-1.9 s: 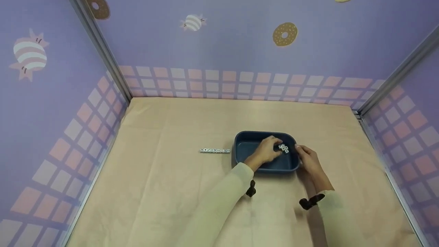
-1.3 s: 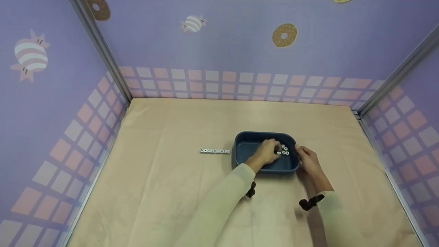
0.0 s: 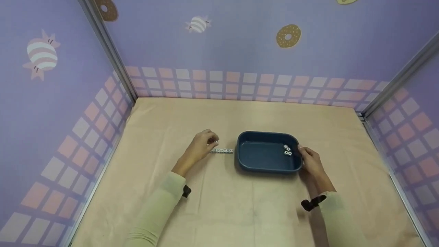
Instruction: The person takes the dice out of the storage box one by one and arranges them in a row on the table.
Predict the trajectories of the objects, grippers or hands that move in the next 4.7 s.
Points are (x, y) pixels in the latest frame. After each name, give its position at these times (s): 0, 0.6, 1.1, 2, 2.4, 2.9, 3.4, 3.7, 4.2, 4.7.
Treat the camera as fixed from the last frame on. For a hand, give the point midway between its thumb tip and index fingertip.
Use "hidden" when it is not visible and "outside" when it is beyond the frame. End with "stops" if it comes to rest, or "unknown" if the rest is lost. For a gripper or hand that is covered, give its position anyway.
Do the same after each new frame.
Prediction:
small white die: (217, 142) (200, 149) stops
left hand: (216, 140) (200, 147) (202, 148) (204, 148) (204, 147) (223, 136) (262, 134) (275, 141) (287, 145) (286, 152)

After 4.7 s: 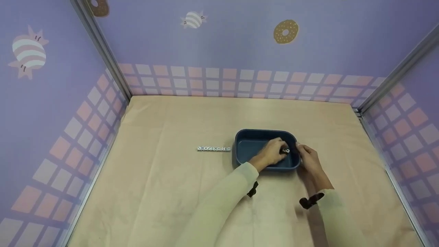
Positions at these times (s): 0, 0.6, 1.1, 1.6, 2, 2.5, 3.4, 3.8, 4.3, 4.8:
small white die: (283, 151) (282, 153) (270, 143) (228, 134) (201, 139) (195, 148) stops
left hand: (284, 149) (282, 151) (269, 141) (227, 132) (200, 137) (194, 146) (196, 147) (197, 145) (198, 145) (223, 133)

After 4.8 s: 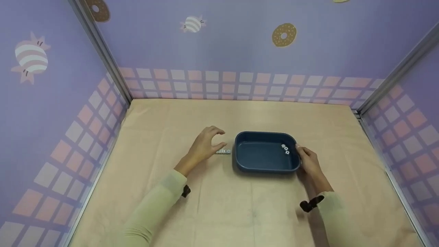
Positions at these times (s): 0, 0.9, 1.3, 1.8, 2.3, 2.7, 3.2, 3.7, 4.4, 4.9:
small white die: (287, 152) (287, 152) (287, 152) (287, 153) (287, 156) (286, 160) (286, 156) (284, 152) (260, 150) (208, 144)
left hand: (223, 136) (281, 142) (284, 149) (285, 152) (285, 155) (283, 158) (284, 154) (283, 150) (261, 148) (209, 141)

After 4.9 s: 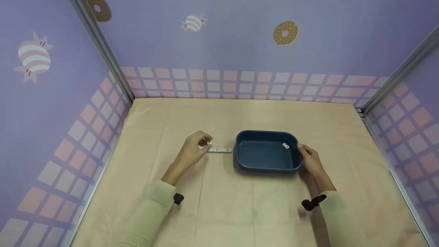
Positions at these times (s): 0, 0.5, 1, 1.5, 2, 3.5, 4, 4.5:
small white die: (209, 143) (193, 147) stops
left hand: (210, 140) (193, 144) (194, 146) (195, 147) (196, 147) (278, 140) (284, 142) (283, 146)

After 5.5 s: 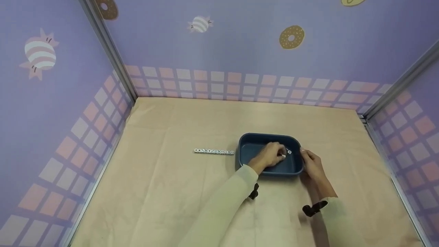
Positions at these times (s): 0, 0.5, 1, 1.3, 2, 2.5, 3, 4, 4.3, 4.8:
small white die: (283, 156) (283, 155) (283, 155) (284, 150) (260, 138) (219, 140) (193, 146) (192, 150) stops
left hand: (282, 153) (282, 152) (282, 152) (283, 148) (260, 136) (218, 137) (192, 144) (194, 148) (194, 148) (215, 138)

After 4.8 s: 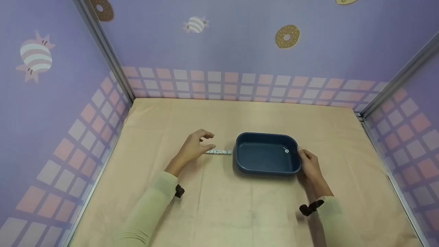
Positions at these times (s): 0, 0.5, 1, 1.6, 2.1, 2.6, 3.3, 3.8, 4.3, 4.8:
small white die: (287, 151) (287, 151) (287, 151) (287, 151) (286, 153) (285, 154) (259, 141) (208, 140) (183, 148) (186, 150)
left hand: (212, 138) (256, 136) (280, 143) (287, 147) (286, 153) (283, 151) (258, 139) (208, 138) (183, 146) (187, 149)

